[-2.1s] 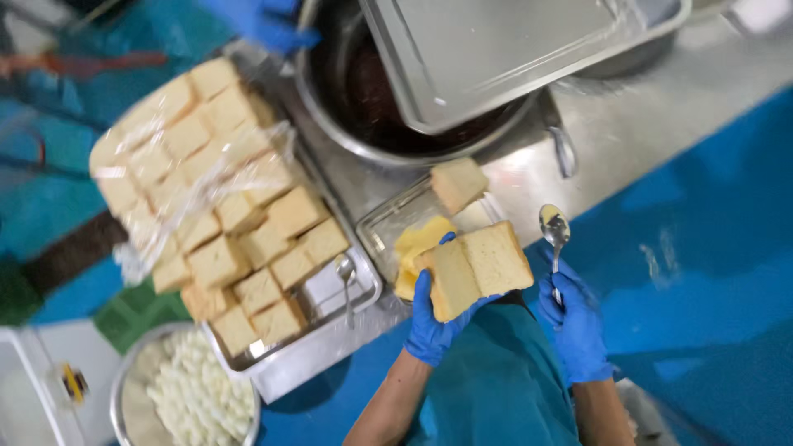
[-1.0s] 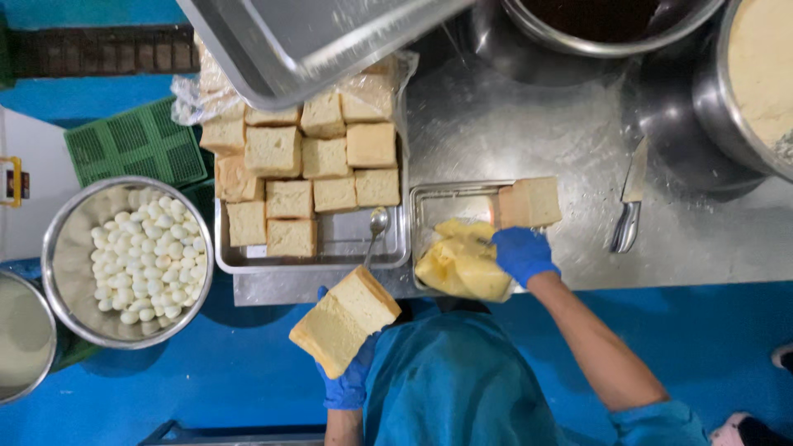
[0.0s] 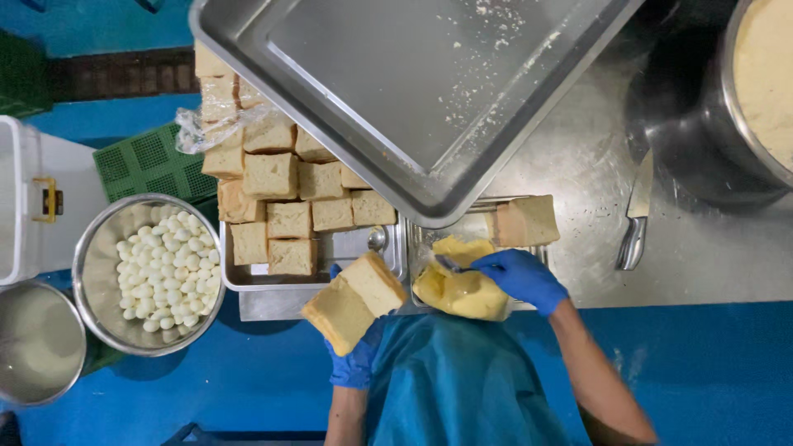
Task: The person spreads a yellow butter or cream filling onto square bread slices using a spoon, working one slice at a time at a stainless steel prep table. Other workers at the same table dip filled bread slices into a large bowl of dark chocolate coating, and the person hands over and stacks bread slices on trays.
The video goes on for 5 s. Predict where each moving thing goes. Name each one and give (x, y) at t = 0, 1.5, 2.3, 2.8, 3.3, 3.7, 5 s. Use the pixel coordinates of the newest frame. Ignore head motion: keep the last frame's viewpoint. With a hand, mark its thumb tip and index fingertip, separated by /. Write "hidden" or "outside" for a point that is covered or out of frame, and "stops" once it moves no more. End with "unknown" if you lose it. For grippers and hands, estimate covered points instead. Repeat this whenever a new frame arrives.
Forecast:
buttered sliced bread block: (353, 302) (382, 263) (381, 255) (400, 251) (370, 259) (370, 268) (391, 262)
large metal spoon: (454, 265) (407, 265) (401, 263) (428, 278) (481, 262) (468, 277) (427, 293)
left hand: (376, 306)/(343, 275) (417, 270)/(382, 233) (444, 271)/(411, 227) (425, 263)/(394, 224) (407, 271)/(369, 235) (402, 279)/(365, 245) (417, 268)/(389, 229)
right hand: (483, 272)/(475, 268) (438, 287)/(424, 268) (437, 286)/(427, 269) (465, 298)/(450, 274) (511, 284)/(504, 272) (488, 282)/(480, 274) (462, 313)/(444, 293)

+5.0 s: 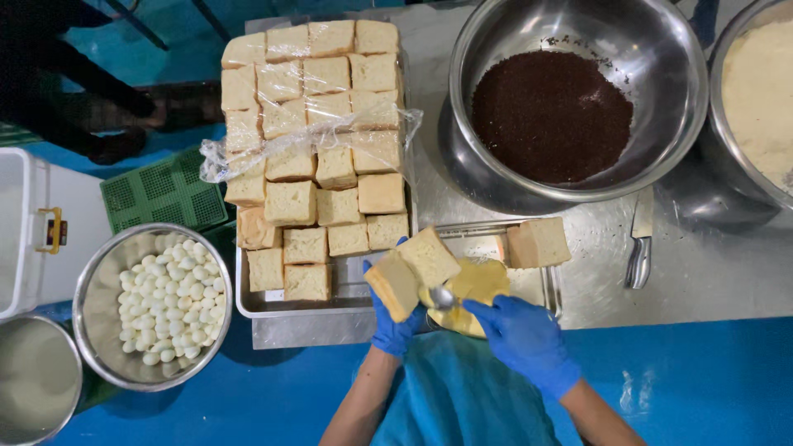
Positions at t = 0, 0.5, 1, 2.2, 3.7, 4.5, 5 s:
buttered sliced bread block: (411, 271) (397, 273) (399, 267) (385, 287) (411, 276) (472, 286) (524, 292)
large metal spoon: (449, 300) (472, 289) (412, 278) (487, 275) (419, 296) (555, 285) (573, 286)
left hand: (437, 276)/(408, 239) (423, 277)/(397, 242) (346, 282)/(384, 240) (367, 284)/(394, 253) (387, 271)/(408, 246) (466, 278)/(465, 257) (523, 288)/(507, 260)
right hand: (484, 318)/(465, 300) (491, 297)/(483, 294) (442, 306)/(427, 291) (517, 288)/(505, 280) (452, 316)/(436, 302) (548, 311)/(534, 309) (534, 299)/(550, 299)

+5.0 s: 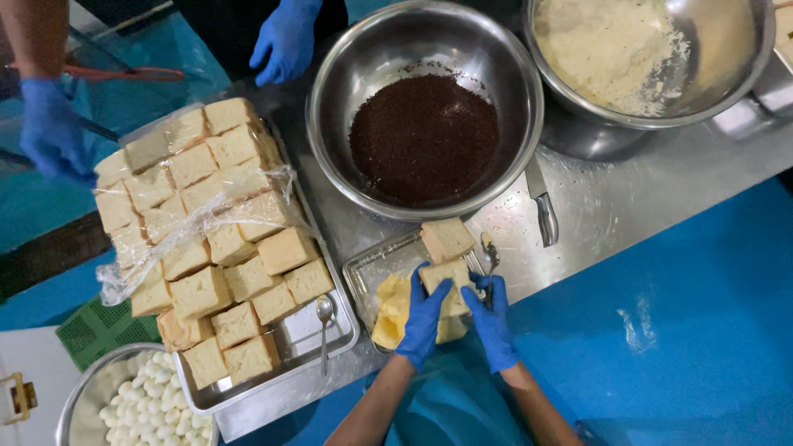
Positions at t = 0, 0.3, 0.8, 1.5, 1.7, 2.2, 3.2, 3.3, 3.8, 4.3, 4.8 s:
buttered sliced bread block: (447, 285) (456, 242) (455, 248) (452, 252) (453, 253) stops
large metal spoon: (491, 261) (498, 220) (493, 225) (492, 232) (488, 234) (512, 249) (331, 348) (322, 359) (315, 368) (301, 385) (274, 367)
steel kitchen knife: (540, 198) (540, 198) (540, 198) (540, 198) (540, 198) (540, 198) (558, 224) (583, 242) (401, 266) (347, 211) (335, 217)
left hand: (448, 281)/(431, 260) (463, 251)/(420, 231) (438, 234)/(410, 220) (444, 233)/(422, 219) (444, 237)/(422, 223) (459, 284)/(436, 261) (346, 341)/(359, 329) (339, 351)/(350, 339) (330, 361)/(339, 346) (316, 380)/(327, 366) (288, 366)/(305, 351)
right hand: (462, 287)/(477, 282) (467, 241)/(481, 233) (464, 242)/(475, 236) (465, 241)/(469, 241) (469, 239)/(470, 243) (521, 272)/(511, 259) (561, 242)/(568, 228) (588, 259)/(595, 247) (422, 300)/(418, 286) (324, 210)/(340, 197) (330, 240)/(332, 208)

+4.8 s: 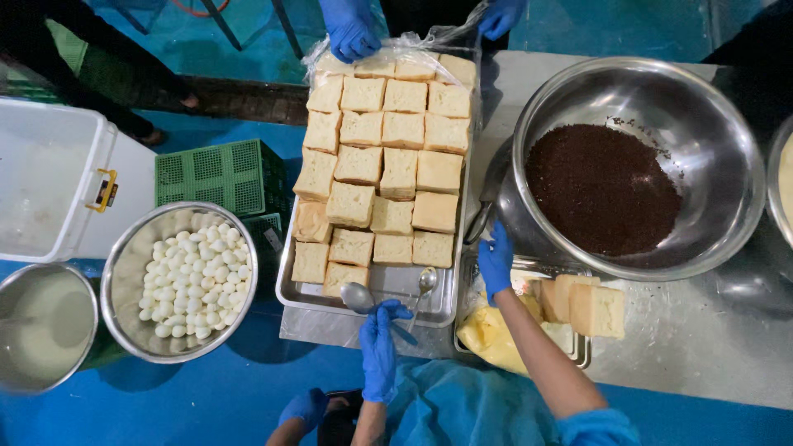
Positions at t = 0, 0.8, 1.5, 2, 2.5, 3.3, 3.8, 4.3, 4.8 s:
large metal spoon: (367, 304) (551, 317) (651, 374) (639, 393) outside (426, 303) (434, 322) (422, 312) (414, 306)
small metal spoon: (424, 290) (422, 291) (483, 141) hidden hidden (432, 84) stops
plastic bag of yellow butter: (496, 334) (496, 334) (496, 334) (496, 334) (496, 334) (503, 333) (499, 335) (496, 357) (468, 353)
left hand: (381, 310)/(398, 306) (422, 309)/(414, 316) (460, 151)/(461, 157) (533, 263)/(537, 250) (575, 391)/(593, 375) (431, 320)/(440, 330) (443, 331)/(444, 342) (432, 325)/(443, 329) (418, 328)/(433, 325)
right hand: (477, 228)/(494, 202) (537, 342)/(526, 338) (622, 383)/(611, 370) (617, 395)/(613, 383) outside (502, 359)/(542, 329) (509, 343)/(529, 328) (515, 371)/(508, 355) (473, 392)/(499, 368)

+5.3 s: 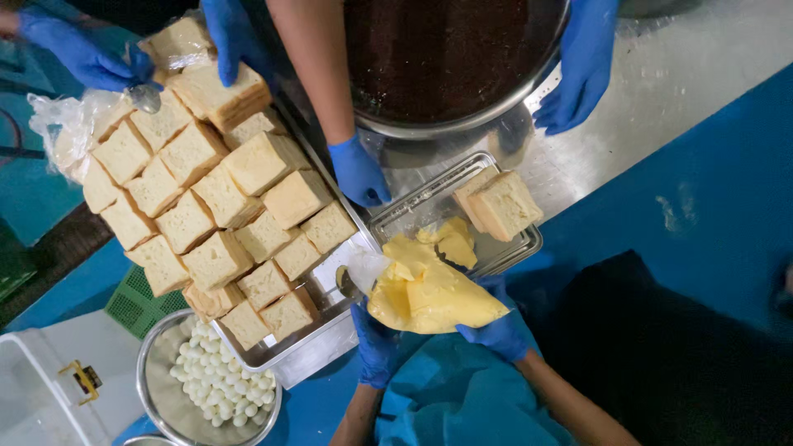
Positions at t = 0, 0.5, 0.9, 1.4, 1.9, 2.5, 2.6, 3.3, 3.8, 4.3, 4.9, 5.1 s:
large metal spoon: (348, 286) hidden hidden hidden hidden hidden hidden hidden hidden (593, 136) (625, 93) (568, 148)
plastic bag of yellow butter: (428, 290) (408, 296) (413, 271) (410, 257) (435, 239) (525, 230) (536, 227) (580, 181) (681, 122) (761, 22) (719, 61) (689, 118)
small clean steel tray: hidden hidden hidden outside outside outside outside outside outside outside (760, 17) (718, 80)
left hand: (381, 308)/(372, 281) (350, 311)/(373, 287) (358, 285)/(379, 262) (357, 244)/(377, 219) (387, 216)/(410, 195) (467, 210)/(488, 195) (478, 203)/(497, 188) (527, 176)/(534, 164) (644, 138)/(634, 117) (616, 132)/(623, 133) (648, 92)/(654, 100) (624, 145)/(630, 148)
right hand: (453, 324)/(468, 284) (431, 329)/(441, 287) (434, 317)/(464, 269) (419, 313)/(460, 266) (447, 314)/(488, 265) (520, 286)/(567, 253) (529, 277)/(575, 247) (573, 232)/(629, 207) (687, 160)/(731, 131) (782, 46)/outside outside (792, 70)/outside

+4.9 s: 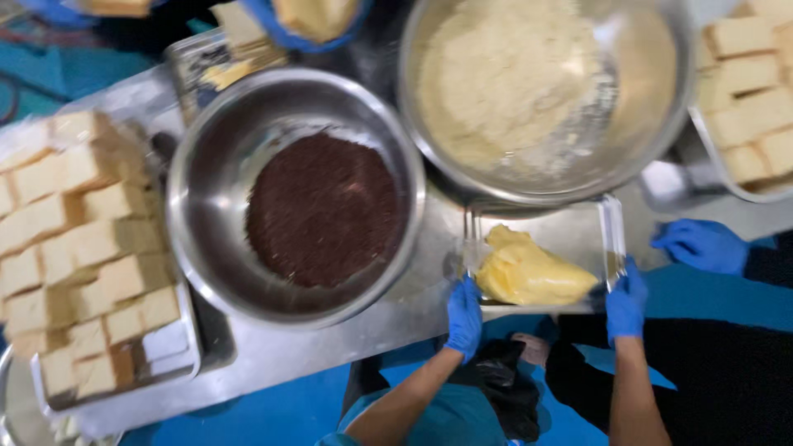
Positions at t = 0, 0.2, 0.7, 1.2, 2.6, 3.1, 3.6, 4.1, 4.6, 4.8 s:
large metal spoon: (455, 269) (399, 299) (271, 369) (228, 369) (279, 335) (223, 342) (180, 343) (188, 321) (163, 339) (172, 329)
plastic bag of yellow butter: (528, 271) (497, 310) (325, 360) (278, 357) (260, 359) stops
small clean steel tray: (544, 254) (507, 293) (322, 352) (276, 350) (273, 341) stops
sliced bread block: (103, 372) (103, 372) (103, 372) (103, 372) (103, 372) (120, 370) (118, 378) (133, 383) (156, 366) (139, 355)
left hand: (469, 276)/(478, 283) (441, 315)/(448, 318) (282, 377)/(289, 359) (237, 375)/(251, 374) (214, 394)/(212, 361) (139, 358)/(147, 335) (136, 395)/(129, 355) (134, 404)/(114, 379) (148, 353)/(184, 334) (139, 352)/(163, 326)
right hand: (621, 261)/(627, 233) (585, 300)/(591, 274) (405, 337)/(401, 311) (360, 347)/(355, 315) (278, 384)/(278, 361) (223, 374)/(221, 367) (187, 371)/(184, 374) (164, 376)/(196, 340) (143, 395)/(178, 361) (141, 393)/(181, 355)

